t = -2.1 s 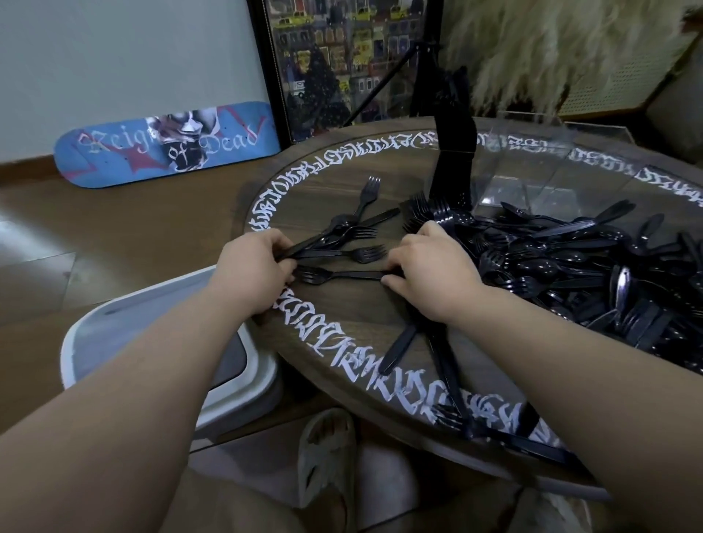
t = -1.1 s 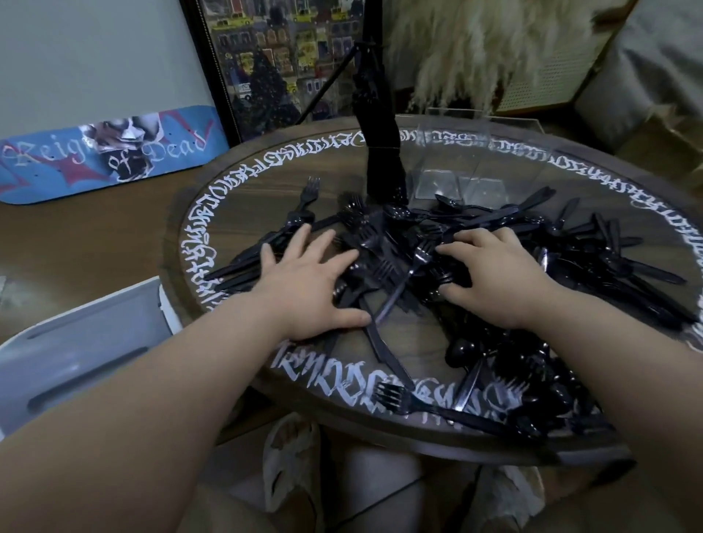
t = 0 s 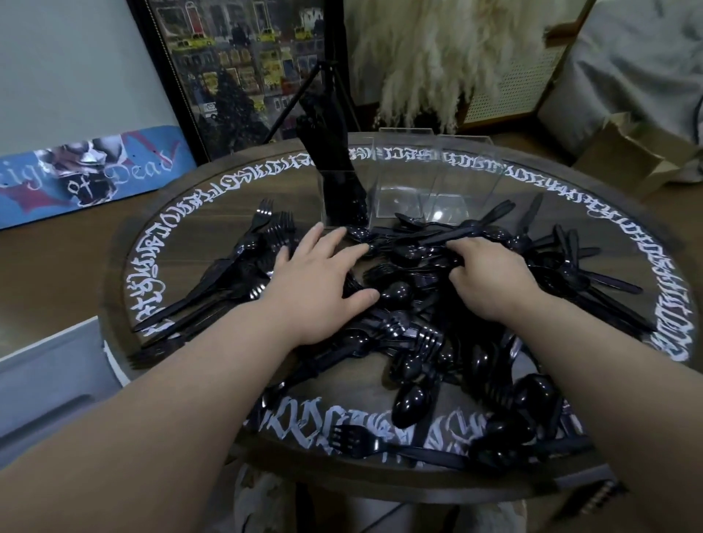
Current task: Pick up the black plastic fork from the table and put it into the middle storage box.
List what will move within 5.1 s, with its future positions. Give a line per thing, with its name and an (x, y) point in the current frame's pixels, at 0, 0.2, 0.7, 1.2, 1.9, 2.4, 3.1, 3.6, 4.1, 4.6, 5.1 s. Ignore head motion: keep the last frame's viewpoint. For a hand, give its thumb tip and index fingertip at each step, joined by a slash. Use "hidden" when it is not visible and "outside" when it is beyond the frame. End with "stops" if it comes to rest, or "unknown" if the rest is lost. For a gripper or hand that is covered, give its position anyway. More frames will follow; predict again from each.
bunch of black plastic knives: hidden hidden hidden (394, 249) (412, 250) (416, 243) (418, 218) (421, 221) (428, 221) (426, 197) (400, 69)
pile of black plastic cutlery: (428, 313) (435, 311) (445, 320) (436, 323) stops
left hand: (378, 289)/(368, 238) (407, 311)/(399, 260) (382, 295)/(376, 271) (361, 266)/(373, 244) (385, 253)/(391, 242) (403, 243)/(410, 219) (383, 238)/(394, 253) (385, 243)/(394, 257) (395, 243)/(403, 259) (386, 215)/(397, 214) (342, 211)/(338, 162)
right hand: (456, 267)/(444, 241) (454, 278)/(430, 259) (457, 229)/(454, 233) (408, 259)/(418, 257) (437, 267)/(441, 256) (429, 247)/(430, 241) (453, 216)/(455, 214) (446, 209)/(459, 209) (443, 204)/(448, 211) (438, 190)/(439, 187) (421, 52)/(406, 44)

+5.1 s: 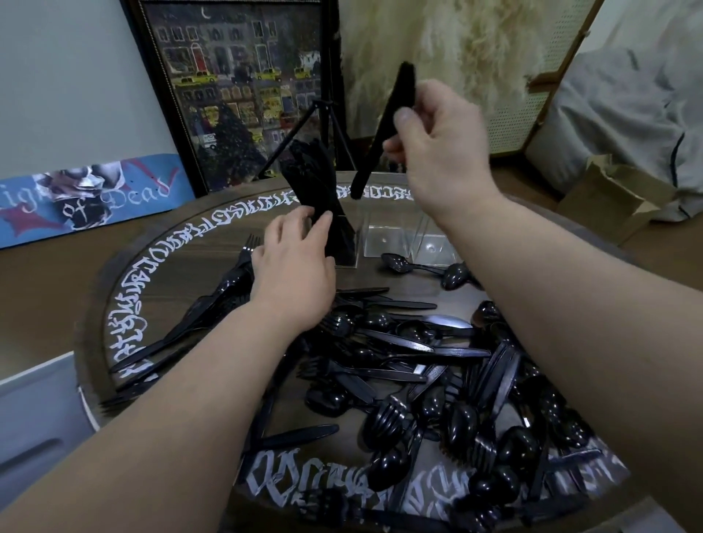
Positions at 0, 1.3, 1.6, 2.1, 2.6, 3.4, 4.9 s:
pile of black plastic cutlery: (417, 368) (417, 368) (417, 368) (418, 370) (424, 370) (402, 372) (449, 370)
left hand: (328, 254)/(326, 206) (354, 312)/(346, 275) (335, 295)/(333, 259) (354, 311)/(353, 305) (361, 304)/(360, 290) (306, 331)/(313, 308) (485, 434)/(496, 373)
right hand: (403, 114)/(388, 110) (418, 304)/(416, 302) (432, 292)/(437, 289) (444, 324)/(442, 319) (453, 302)/(454, 300) (416, 331)/(417, 320) (586, 379)/(590, 338)

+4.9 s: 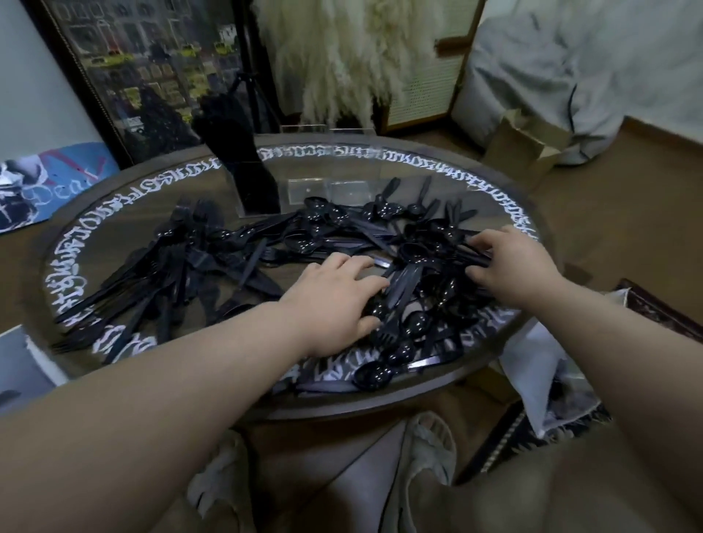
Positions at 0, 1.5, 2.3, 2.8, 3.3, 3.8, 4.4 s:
black plastic spoon: hidden (426, 258) (433, 253) (449, 256) hidden hidden hidden
pile of black plastic cutlery: (357, 275) (355, 271) (354, 265) (358, 272) (359, 271) (353, 272) (319, 281)
left hand: (383, 314)/(392, 271) (344, 250)/(349, 222) (409, 280)/(402, 236) (407, 285)/(412, 245) (387, 282)/(395, 246) (355, 257)/(349, 251) (275, 264)/(244, 221)
right hand: (464, 267)/(467, 239) (454, 255)/(467, 258) (453, 265)/(460, 262) (481, 263)/(483, 246) (446, 275)/(443, 257) (441, 264)/(445, 262) (335, 241)/(329, 222)

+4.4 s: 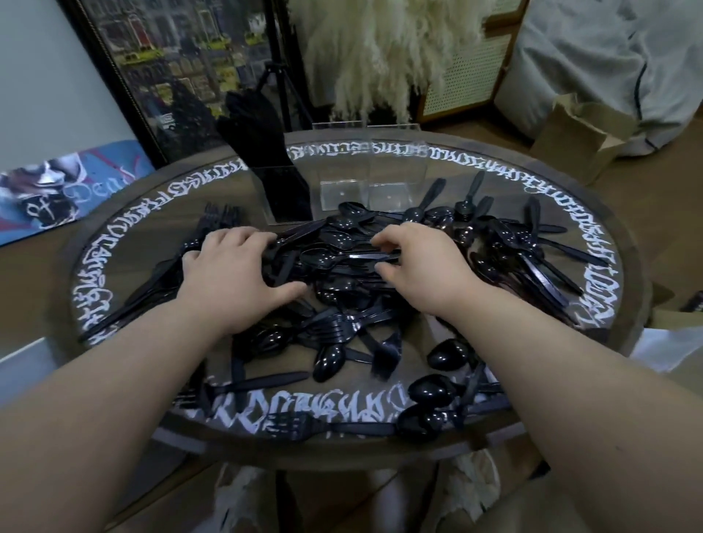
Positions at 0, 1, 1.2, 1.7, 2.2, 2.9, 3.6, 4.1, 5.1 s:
bunch of black plastic forks: hidden hidden hidden hidden (306, 230) (253, 218) (301, 214) (320, 200) (336, 222)
left hand: (309, 282)/(274, 231) (315, 269)/(320, 250) (320, 269)/(319, 252) (315, 258)/(316, 254) (315, 224)/(322, 233) (259, 218)/(267, 229) (296, 220)/(310, 224) (325, 215)/(333, 228) (325, 219)/(331, 244)
right hand: (376, 258)/(369, 234) (392, 218)/(391, 217) (401, 199)/(399, 200) (359, 256)/(356, 233) (345, 259)/(346, 251) (382, 229)/(381, 229) (401, 242)/(402, 247) (382, 224)/(386, 225) (344, 223)/(349, 222)

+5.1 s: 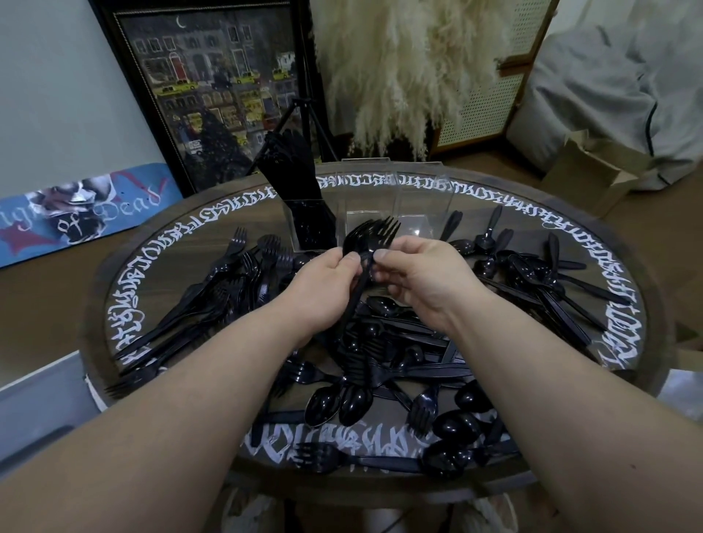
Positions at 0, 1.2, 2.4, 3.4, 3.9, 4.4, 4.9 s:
bunch of black plastic forks: (364, 255) (370, 245) (354, 199) (355, 212) stops
left hand: (354, 251)/(359, 276) (351, 260)/(336, 270) (327, 202)/(341, 184) (360, 278)/(365, 261) (384, 286)/(378, 278) (376, 298)/(371, 287) (371, 354)/(370, 336)
right hand: (372, 256)/(378, 256) (402, 232)/(389, 206) (366, 188)/(342, 180) (418, 273)/(414, 266) (429, 292)/(436, 291) (423, 295)/(431, 296) (423, 292)/(423, 290)

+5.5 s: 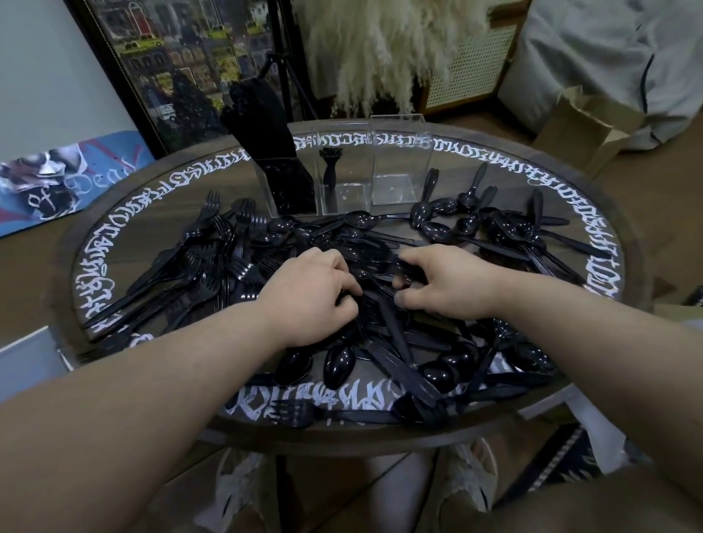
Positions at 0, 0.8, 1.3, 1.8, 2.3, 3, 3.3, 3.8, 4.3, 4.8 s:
bunch of black plastic forks: (395, 264) (380, 203) (377, 249) (377, 245) (375, 198) (348, 195) (341, 209) (351, 200) (376, 149) (361, 154)
left hand: (359, 295)/(368, 287) (346, 207)/(334, 201) (350, 284)/(348, 255) (344, 270)/(340, 255) (328, 209)/(330, 228) (327, 205)/(341, 223) (318, 204)/(324, 239) (347, 219)/(345, 239) (324, 174)/(326, 142) (330, 198)/(319, 143)
right hand: (395, 295)/(399, 289) (368, 229)/(378, 241) (380, 282)/(392, 281) (370, 276)/(385, 274) (373, 207)/(371, 221) (341, 203)/(345, 216) (340, 212)/(342, 230) (346, 209)/(360, 211) (416, 121)/(398, 101) (376, 128)/(360, 116)

